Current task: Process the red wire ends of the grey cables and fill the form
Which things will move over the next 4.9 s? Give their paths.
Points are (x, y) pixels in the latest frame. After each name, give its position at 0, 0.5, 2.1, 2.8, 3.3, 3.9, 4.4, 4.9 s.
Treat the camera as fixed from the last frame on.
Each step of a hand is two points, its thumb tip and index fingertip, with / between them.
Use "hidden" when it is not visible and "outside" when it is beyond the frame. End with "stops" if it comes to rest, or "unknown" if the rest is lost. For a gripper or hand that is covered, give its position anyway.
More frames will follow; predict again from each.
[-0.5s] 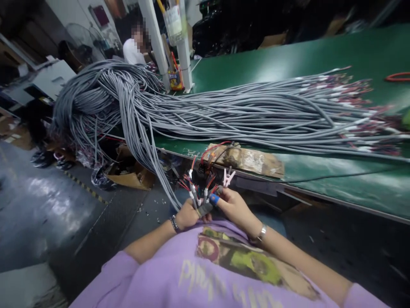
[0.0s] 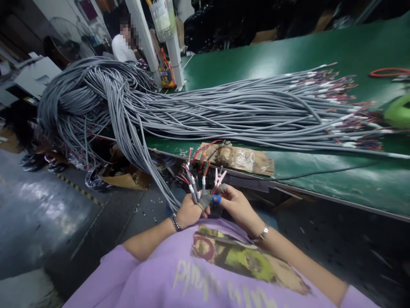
bunch of grey cables with red wire ends: (198, 193) (197, 193) (204, 187) (198, 188) (201, 187) (198, 191) (196, 186) (196, 190)
left hand: (216, 195)/(209, 209) (217, 199)/(209, 202) (223, 198)/(210, 201) (219, 199)/(208, 208) (223, 193)/(214, 203) (220, 197)/(210, 208) (218, 191)/(211, 203) (218, 194)/(210, 205)
right hand: (210, 196)/(215, 194) (207, 195)/(212, 197) (222, 170)/(212, 175) (222, 171)/(214, 176) (223, 168)/(210, 178) (223, 168)/(213, 174) (221, 167)/(212, 175) (225, 167)/(213, 173)

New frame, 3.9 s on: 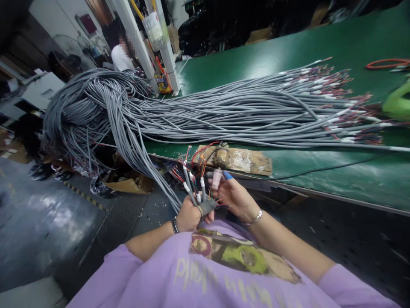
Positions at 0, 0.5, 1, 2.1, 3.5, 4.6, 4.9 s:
left hand: (219, 199)/(211, 211) (217, 193)/(211, 206) (217, 196)/(210, 207) (215, 194)/(209, 203) (213, 192)/(208, 201) (225, 210)/(213, 216) (218, 203)/(210, 210)
right hand: (221, 169)/(212, 176) (219, 169)/(211, 177) (223, 169)/(212, 175) (222, 168)/(212, 175) (218, 173)/(211, 177) (211, 202)/(214, 205) (208, 199)/(210, 202)

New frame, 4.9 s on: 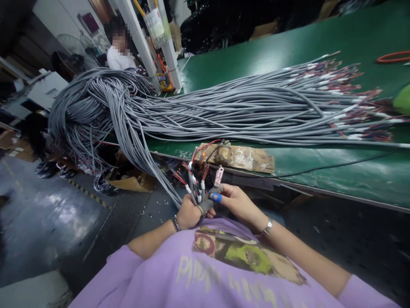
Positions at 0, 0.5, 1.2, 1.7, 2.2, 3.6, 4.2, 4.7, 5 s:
bunch of grey cables with red wire ends: (198, 193) (194, 191) (200, 189) (194, 191) (195, 189) (198, 193) (190, 193) stops
left hand: (219, 200)/(212, 208) (214, 194)/(212, 202) (221, 192)/(215, 202) (213, 193)/(210, 201) (216, 191)/(212, 199) (220, 198)/(213, 210) (210, 191)/(207, 199) stops
right hand: (209, 196)/(211, 199) (223, 178)/(214, 185) (221, 167)/(211, 174) (219, 169)/(215, 173) (221, 168)/(209, 173) (214, 195)/(217, 200) (213, 198)/(218, 199) (214, 197)/(219, 198) (214, 201)/(218, 201)

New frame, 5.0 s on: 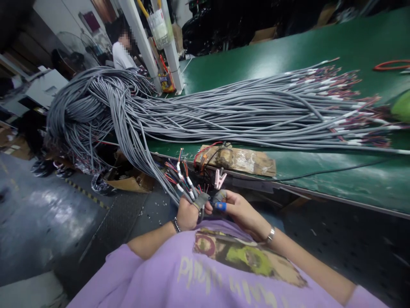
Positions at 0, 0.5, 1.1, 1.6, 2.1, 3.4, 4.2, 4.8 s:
bunch of grey cables with red wire ends: (190, 193) (189, 193) (200, 190) (199, 191) (195, 192) (190, 192) (203, 197) (191, 194)
left hand: (209, 192)/(205, 200) (210, 194)/(206, 204) (221, 193)/(217, 206) (221, 196)/(215, 208) (214, 194)/(212, 206) (212, 191)/(209, 205) (226, 212)/(214, 215) (212, 197)/(208, 211)
right hand: (215, 204)/(219, 203) (226, 188)/(224, 196) (224, 168)/(215, 181) (227, 167)/(213, 176) (222, 169)/(214, 177) (228, 178)/(214, 184) (210, 202)/(215, 207) (223, 187)/(220, 193)

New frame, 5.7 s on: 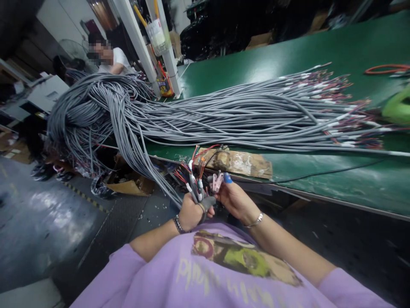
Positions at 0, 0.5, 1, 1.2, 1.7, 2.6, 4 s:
left hand: (219, 196)/(212, 209) (222, 204)/(211, 217) (213, 199)/(209, 214) (215, 198)/(210, 212) (222, 197)/(216, 210) (217, 195)/(213, 211) (217, 198)/(212, 214)
right hand: (223, 174)/(212, 184) (210, 198)/(210, 202) (217, 196)/(218, 201) (222, 181)/(216, 190) (222, 171)/(210, 181) (222, 173)/(212, 180) (222, 170)/(213, 177)

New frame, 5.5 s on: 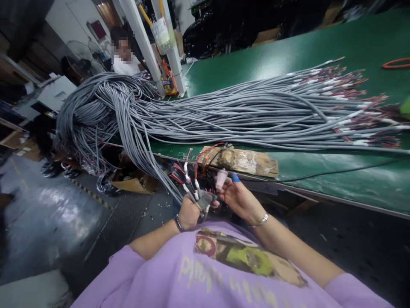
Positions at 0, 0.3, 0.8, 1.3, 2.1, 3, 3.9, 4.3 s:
bunch of grey cables with red wire ends: (193, 192) (196, 194) (210, 201) (183, 188) (204, 199) (197, 197) (196, 195) (201, 194)
left hand: (213, 194)/(215, 201) (215, 196)/(218, 201) (230, 224)/(224, 222) (202, 188)/(210, 187) (223, 206)/(214, 220) (218, 198)/(215, 210) (217, 198)/(212, 212) (223, 198)/(216, 212)
right hand: (232, 172)/(221, 181) (226, 192)/(222, 194) (212, 204)/(214, 206) (223, 204)/(219, 206) (218, 197)/(221, 202) (216, 199)/(221, 202) (229, 184)/(226, 193) (218, 192)/(216, 195)

